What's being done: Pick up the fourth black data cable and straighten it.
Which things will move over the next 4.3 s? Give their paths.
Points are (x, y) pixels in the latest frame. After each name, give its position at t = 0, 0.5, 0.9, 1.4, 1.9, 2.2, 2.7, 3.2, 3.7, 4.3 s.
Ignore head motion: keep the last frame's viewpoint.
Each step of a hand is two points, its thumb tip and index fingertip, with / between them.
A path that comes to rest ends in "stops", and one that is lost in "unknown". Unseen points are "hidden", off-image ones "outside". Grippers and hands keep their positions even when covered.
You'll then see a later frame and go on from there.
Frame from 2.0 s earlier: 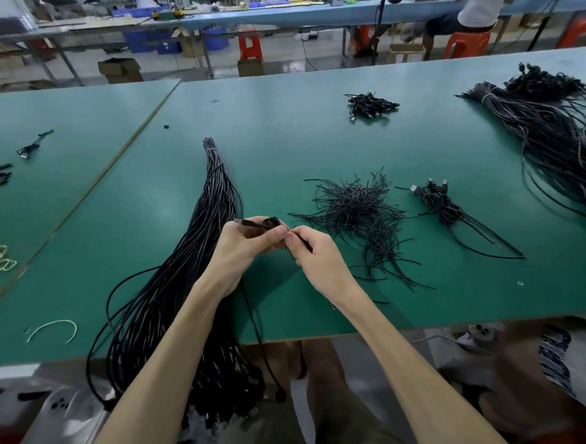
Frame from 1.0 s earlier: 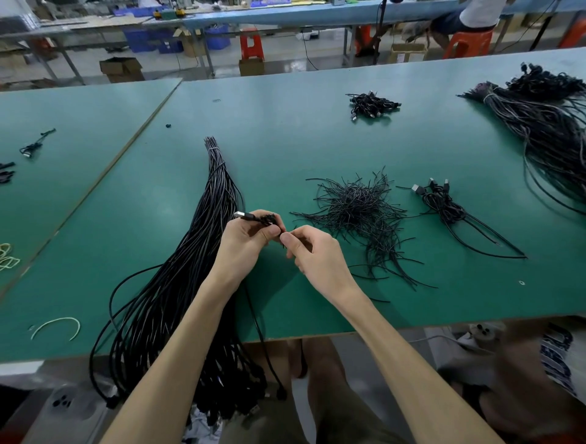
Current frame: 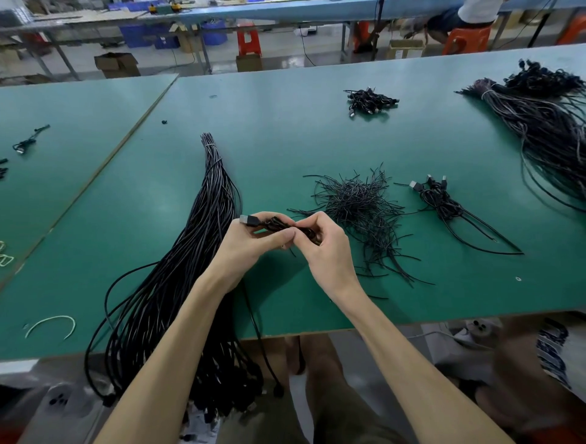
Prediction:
black USB data cable: (279, 225) (280, 225) (276, 224) (281, 225) (281, 225) (286, 221) (286, 219) (289, 219) (289, 222) (297, 217)
left hand: (291, 232)/(292, 226) (284, 234)/(284, 228) (279, 237)/(282, 228) (292, 239)/(282, 237) (294, 236)/(289, 239) (295, 233)/(292, 240) (290, 231)/(287, 238) (293, 229)/(288, 238) (293, 232)/(287, 244) (291, 235)/(295, 237)
right hand: (292, 229)/(297, 232) (290, 229)/(295, 231) (285, 235)/(295, 239) (295, 233)/(300, 238) (295, 229)/(299, 236) (300, 224)/(305, 234) (294, 220)/(293, 223) (293, 224)/(292, 220) (292, 226)/(285, 233) (300, 221)/(292, 233)

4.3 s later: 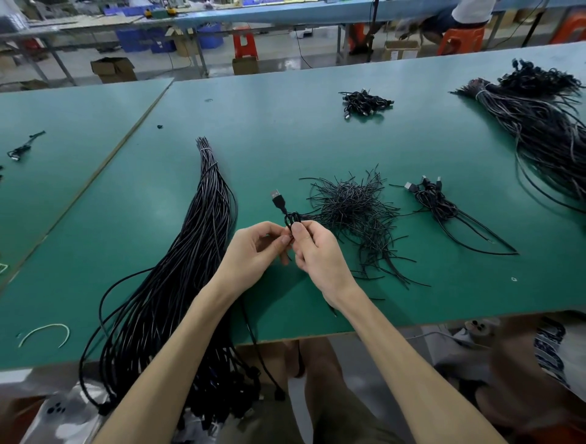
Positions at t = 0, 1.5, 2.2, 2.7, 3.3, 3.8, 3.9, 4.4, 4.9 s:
black USB data cable: (292, 221) (290, 220) (281, 232) (286, 236) (282, 236) (277, 222) (282, 226) (287, 239) (281, 237)
left hand: (286, 238)/(290, 241) (283, 230)/(281, 238) (272, 237)/(271, 251) (274, 230)/(273, 237) (278, 241)/(278, 250) (271, 226)/(270, 230) (276, 233)/(276, 232) (280, 237)/(278, 242) (273, 233)/(274, 241)
right hand: (295, 224)/(287, 236) (291, 223)/(285, 234) (275, 245)/(289, 227) (296, 215)/(277, 242) (279, 240)/(281, 230) (298, 216)/(283, 248) (304, 213)/(283, 247) (284, 224)/(285, 226) (280, 239)/(285, 220)

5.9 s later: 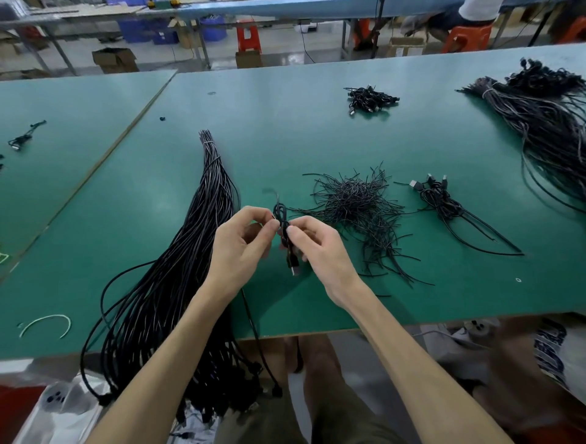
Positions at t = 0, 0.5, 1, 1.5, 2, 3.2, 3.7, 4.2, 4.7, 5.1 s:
left hand: (275, 222)/(271, 226) (278, 222)/(276, 228) (268, 220)/(278, 206) (272, 225)/(274, 224) (274, 221)/(270, 218) (274, 225)/(280, 222) (276, 230)/(285, 225) (277, 230)/(286, 221) (281, 229)/(286, 223) (280, 235)/(288, 233)
right hand: (289, 229)/(283, 233) (289, 229)/(287, 219) (290, 225)/(286, 223) (282, 233)/(281, 224) (284, 230)/(279, 224) (279, 242)/(280, 225) (272, 244)/(287, 239) (276, 242)/(290, 246) (277, 244)/(281, 239) (278, 249)/(275, 240)

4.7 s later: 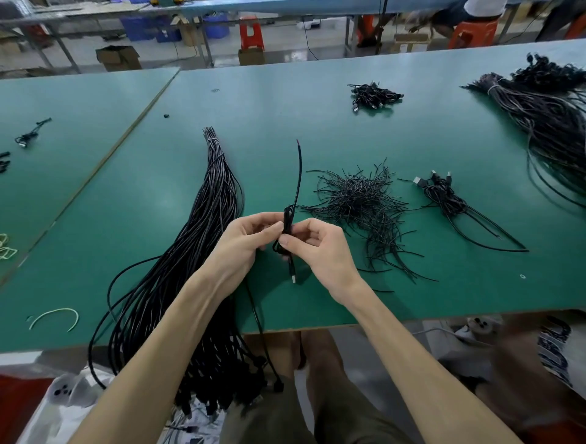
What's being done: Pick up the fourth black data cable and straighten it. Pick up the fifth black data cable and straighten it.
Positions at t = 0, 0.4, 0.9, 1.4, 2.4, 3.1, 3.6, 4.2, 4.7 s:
black USB data cable: (287, 229) (282, 233) (280, 226) (281, 218) (309, 200) (431, 194) (437, 195) stops
left hand: (284, 225)/(290, 219) (284, 230)/(291, 229) (277, 224)/(283, 226) (276, 219)/(277, 217) (305, 198)/(311, 203) (425, 205)/(425, 200) (408, 186)/(417, 177) (235, 211)/(230, 196) (273, 204)/(257, 210)
right hand: (281, 240)/(284, 235) (281, 245)/(279, 236) (275, 245)/(276, 237) (295, 221)/(302, 223) (313, 211)/(308, 213) (303, 219)/(300, 218) (298, 226)/(296, 224) (300, 224)/(296, 224) (301, 217)/(295, 223)

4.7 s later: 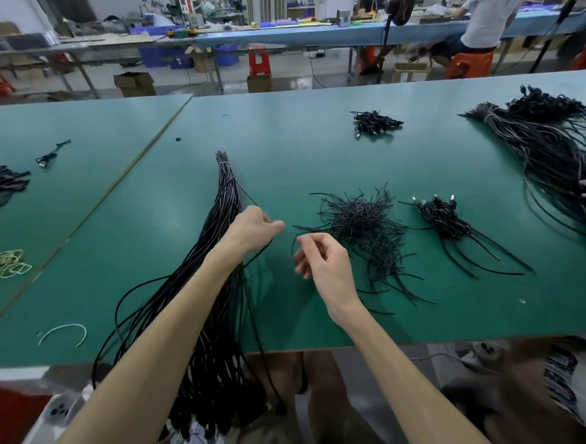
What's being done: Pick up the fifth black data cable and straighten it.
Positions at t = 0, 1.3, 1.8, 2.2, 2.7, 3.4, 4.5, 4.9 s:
black USB data cable: (267, 229) (280, 235) (306, 212) (291, 234) (287, 236) (291, 254) (281, 247) (270, 253)
left hand: (278, 226)/(262, 231) (290, 232)/(294, 240) (297, 181)/(301, 182) (284, 216)/(298, 224) (278, 222)/(275, 233) (293, 223)/(309, 233) (259, 210)/(277, 221) (235, 202)/(253, 211)
right hand: (305, 238)/(298, 244) (318, 223)/(290, 254) (292, 242)/(283, 262) (291, 241)/(284, 262) (294, 248)/(298, 241) (296, 240)/(290, 260) (284, 251)/(279, 263) (275, 257)/(272, 269)

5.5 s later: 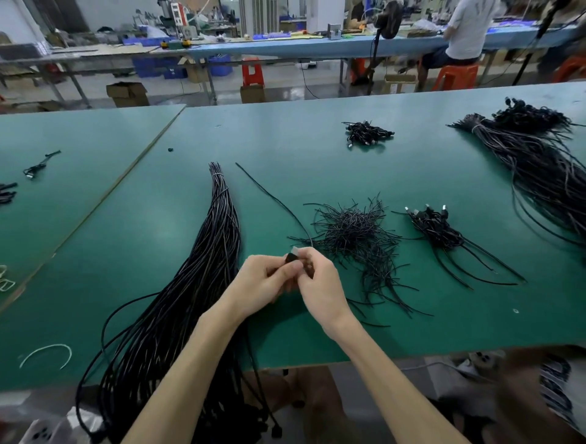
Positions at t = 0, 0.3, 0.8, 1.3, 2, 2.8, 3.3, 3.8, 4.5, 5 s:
black USB data cable: (297, 260) (289, 253) (274, 250) (258, 259) (282, 255) (274, 249) (270, 250) (263, 252) (246, 253) (278, 256)
left hand: (300, 262)/(286, 289) (285, 265)/(291, 261) (273, 242)/(270, 244) (241, 224)/(268, 248) (283, 255)/(266, 275) (262, 256)/(279, 246) (268, 256)/(280, 256) (267, 249)/(279, 254) (230, 234)/(235, 237) (261, 267)/(270, 274)
right hand: (296, 269)/(286, 260) (307, 272)/(290, 248) (284, 266)/(276, 258) (266, 278)/(259, 281) (282, 273)/(278, 272) (285, 259)/(275, 249) (284, 263)/(275, 264) (278, 260)/(272, 272) (274, 265)/(270, 273) (291, 262)/(281, 273)

